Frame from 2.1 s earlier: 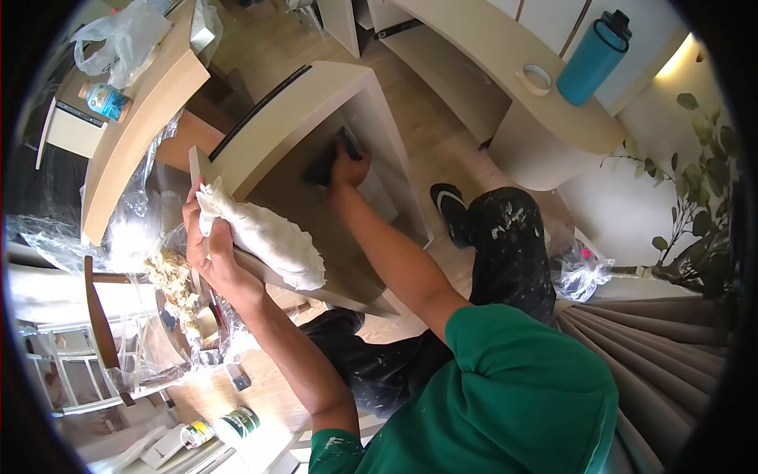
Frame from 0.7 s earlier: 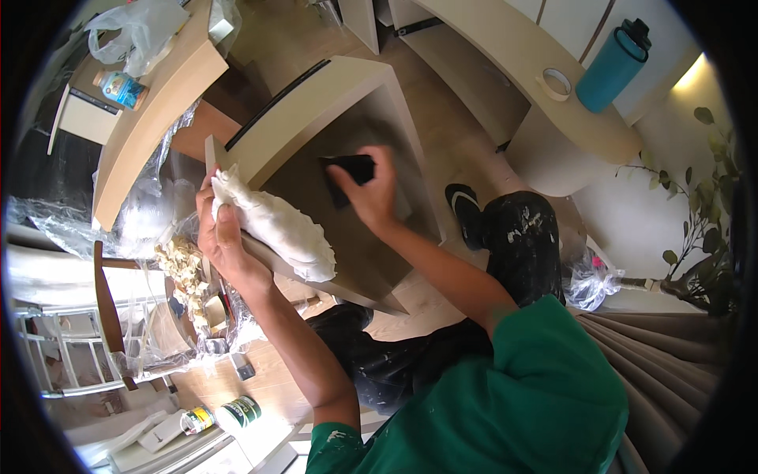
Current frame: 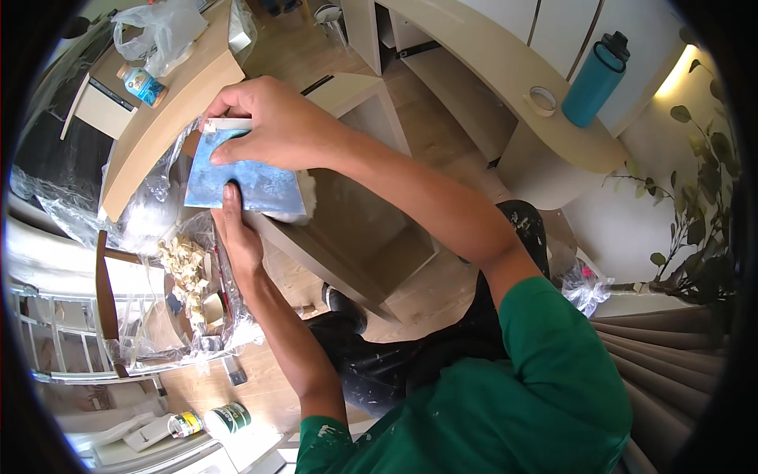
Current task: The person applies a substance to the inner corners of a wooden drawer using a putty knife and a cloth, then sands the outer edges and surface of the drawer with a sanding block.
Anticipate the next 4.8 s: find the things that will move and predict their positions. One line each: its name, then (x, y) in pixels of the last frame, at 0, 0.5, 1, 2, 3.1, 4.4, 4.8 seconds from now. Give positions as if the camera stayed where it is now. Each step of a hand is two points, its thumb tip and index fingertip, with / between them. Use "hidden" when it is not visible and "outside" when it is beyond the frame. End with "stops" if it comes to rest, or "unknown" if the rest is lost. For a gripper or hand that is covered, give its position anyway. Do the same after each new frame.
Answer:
white cloth: (304, 196) (290, 226) (333, 165) (376, 245) (336, 146) (367, 193) (391, 219)
blue steel putty scraper: (243, 175) (235, 181) (226, 200) (247, 245) (232, 189) (248, 188) (257, 197)
beige wooden drawer: (338, 196) (339, 185) (326, 174) (333, 169) (324, 180) (314, 165) (328, 165)
left hand: (216, 188)/(223, 162) (206, 202)/(222, 178) (197, 205)/(202, 188) (223, 266)/(214, 218) (195, 200)/(195, 187) (204, 204)/(209, 192) (210, 216)/(216, 202)
right hand: (219, 161)/(208, 124) (269, 253)/(260, 191) (345, 147)/(343, 127) (368, 234)/(373, 222) (346, 168)/(336, 152) (355, 208)/(347, 202) (373, 228)/(363, 224)

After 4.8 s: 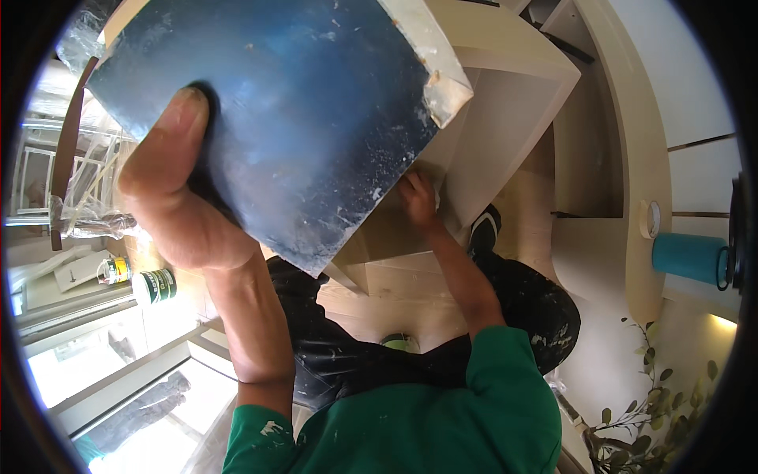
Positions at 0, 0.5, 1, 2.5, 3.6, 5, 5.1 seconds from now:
white cloth: (431, 193) (435, 206) (411, 186) outside (299, 55) (299, 87) (295, 89)
blue steel putty scraper: (290, 118) (293, 104) (292, 118) (303, 41) (395, 201) (396, 134) (385, 146)
beige wooden drawer: (456, 148) (466, 145) (468, 151) (391, 228) (430, 174) (446, 150) (439, 146)
left hand: (178, 125)/(206, 96) (178, 121)/(183, 88) (190, 126)/(195, 85) (218, 57)/(269, 11) (218, 39)/(297, 36) (224, 88)/(267, 100) (216, 92)/(262, 100)
right hand: (405, 189)/(398, 177) (410, 187)/(402, 178) (422, 158)/(425, 152) unknown

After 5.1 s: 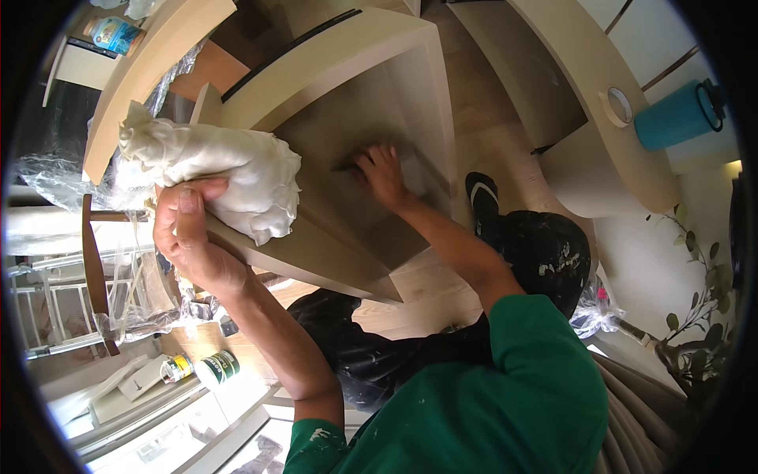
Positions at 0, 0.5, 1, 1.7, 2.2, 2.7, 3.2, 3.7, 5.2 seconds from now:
white cloth: (225, 172) (221, 160) (218, 163) (229, 166) (230, 174) (242, 176) (253, 187) (245, 192) (199, 196)
blue steel putty scraper: (351, 167) (343, 156) (367, 200) (372, 201) (375, 198) (378, 207) (371, 189) (383, 203) (344, 195)
beige wooden drawer: (335, 156) (309, 182) (313, 179) (319, 178) (300, 188) (307, 184) (298, 198) (271, 216) (341, 158)
left hand: (182, 195)/(212, 186) (190, 181)/(218, 171) (181, 190)/(212, 176) (179, 196)/(212, 177) (181, 188)/(219, 170) (182, 189)/(216, 171) (182, 182)/(214, 162) (195, 180)/(227, 170) (112, 241)/(145, 221)
right hand: (361, 171)/(359, 160) (362, 163)/(352, 152) (379, 211)/(370, 206) (382, 206)/(376, 202) (384, 201)/(380, 199) (384, 212)/(376, 210) (383, 198)/(381, 194) (395, 208)/(390, 206) (356, 202)/(345, 191)

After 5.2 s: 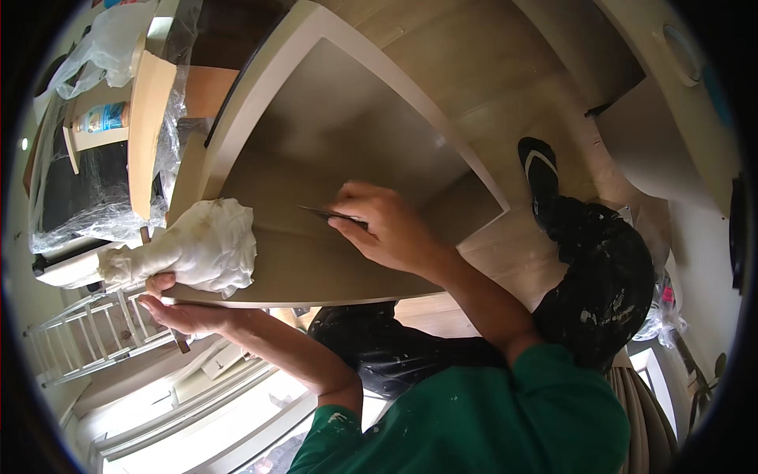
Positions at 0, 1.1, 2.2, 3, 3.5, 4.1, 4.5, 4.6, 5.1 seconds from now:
white cloth: (199, 249) (170, 278) (320, 210) (382, 212) (411, 229) (446, 259) (441, 262) (441, 264) (432, 238)
blue steel putty scraper: (334, 216) (135, 278) (110, 333) (127, 332) (155, 322) (147, 296) (142, 298) (139, 301) (136, 319)
beige wooden drawer: (332, 172) (334, 168) (318, 180) (335, 187) (293, 213) (307, 194) (314, 190) stops
left hand: (141, 305)/(161, 282) (159, 317)/(147, 270) (168, 348)/(180, 362) (173, 352)/(188, 354) (167, 337)/(197, 331) (157, 317)/(184, 316) (159, 321)/(185, 315) (159, 324)/(182, 315) (159, 335)/(175, 326)
right hand: (347, 222)/(336, 211) (213, 304)/(164, 264) (262, 223)/(249, 213) (394, 217)/(394, 216) (407, 215)/(405, 214) (423, 236)/(425, 237) (415, 235)/(415, 235) (416, 236)/(416, 234) (411, 230)/(411, 229)

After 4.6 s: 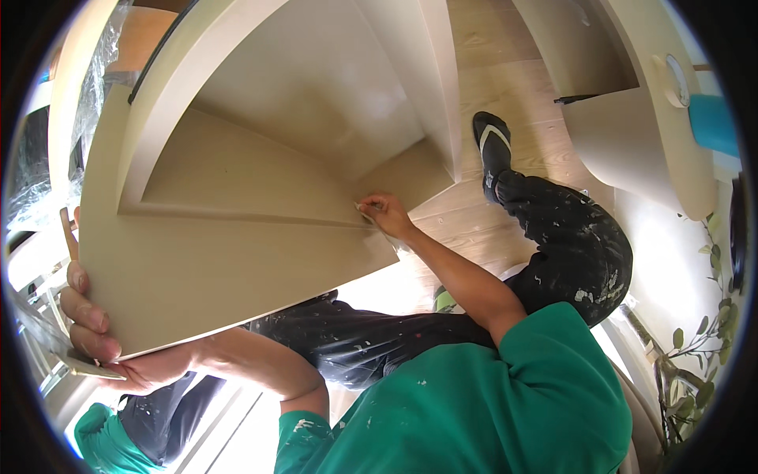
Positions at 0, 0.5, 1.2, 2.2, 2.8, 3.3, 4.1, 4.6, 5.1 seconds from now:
white cloth: (388, 237) (380, 209) (376, 228) (420, 130) (451, 140) (470, 148) (476, 169) (499, 129) (507, 126)
blue steel putty scraper: (57, 341) (61, 368) (49, 352) (107, 224) (56, 337) (58, 314) (42, 317) (45, 326) (26, 287)
beige wooden drawer: (272, 148) (274, 152) (283, 147) (174, 282) (127, 311) (151, 351) (165, 309) (178, 292) (213, 253)
left hand: (89, 369)/(113, 352) (93, 381)/(108, 367) (86, 377)/(105, 362) (96, 306)/(70, 276) (53, 338)/(57, 319) (59, 301)/(64, 288) (55, 328)/(107, 308) (55, 344)/(100, 309) (52, 318)/(105, 264)
right hand: (361, 206)/(360, 205) (357, 200)/(356, 198) (347, 194)/(344, 192) (415, 152)/(413, 144) (431, 160)/(427, 147) (424, 146)/(423, 135) (431, 157)/(420, 144) (451, 155)/(446, 143) (454, 152)/(446, 142)

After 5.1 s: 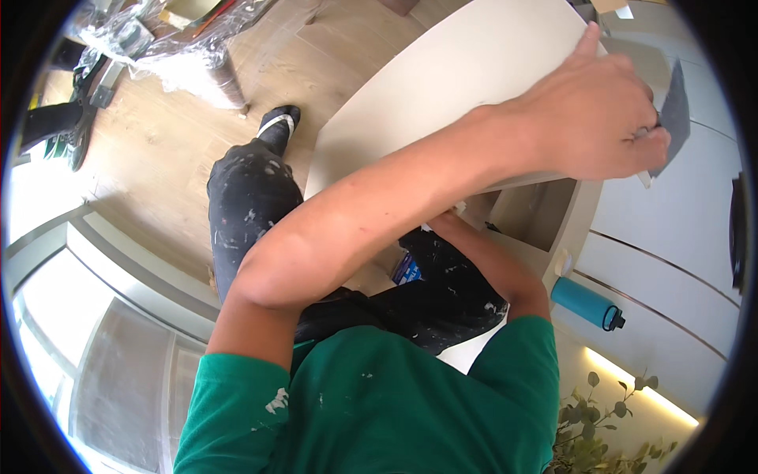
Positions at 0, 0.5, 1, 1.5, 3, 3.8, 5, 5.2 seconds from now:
white cloth: (457, 209) (425, 221) (440, 252) (449, 217) (447, 234) (492, 198) (462, 104) (398, 144)
blue steel putty scraper: (670, 118) (673, 124) (676, 135) (676, 138) (670, 121) (669, 139) (642, 102) (627, 76)
beige wooden drawer: (456, 101) (480, 95) (469, 108) (476, 106) (440, 114) (516, 138) (589, 195) (569, 178)
left hand: (657, 151)/(612, 144) (659, 147)/(613, 141) (672, 157)/(618, 148) (662, 160)/(621, 154) (655, 151)/(611, 150) (659, 141)/(615, 138) (636, 97)/(613, 96) (622, 61)/(601, 69)
right hand: (411, 191)/(409, 181) (410, 190)/(408, 180) (417, 221)/(410, 214) (432, 173)/(433, 160) (439, 185)/(438, 166) (490, 157)/(494, 154) (484, 112)/(502, 110) (422, 146)/(437, 140)

